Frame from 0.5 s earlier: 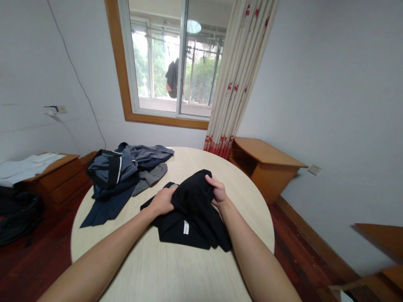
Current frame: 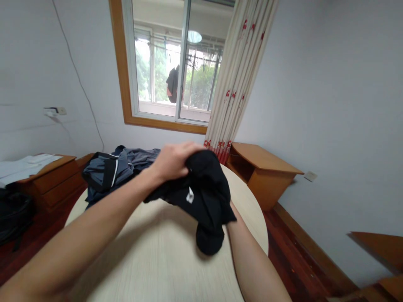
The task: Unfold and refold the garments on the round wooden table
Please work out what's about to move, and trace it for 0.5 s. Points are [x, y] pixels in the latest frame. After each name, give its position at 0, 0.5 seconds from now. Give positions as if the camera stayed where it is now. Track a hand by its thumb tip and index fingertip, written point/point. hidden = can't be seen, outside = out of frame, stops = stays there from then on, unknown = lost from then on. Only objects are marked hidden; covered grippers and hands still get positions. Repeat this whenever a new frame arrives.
black shirt with white label: [201, 191] [146, 161]
left hand: [187, 165]/[198, 152] [142, 147]/[139, 146]

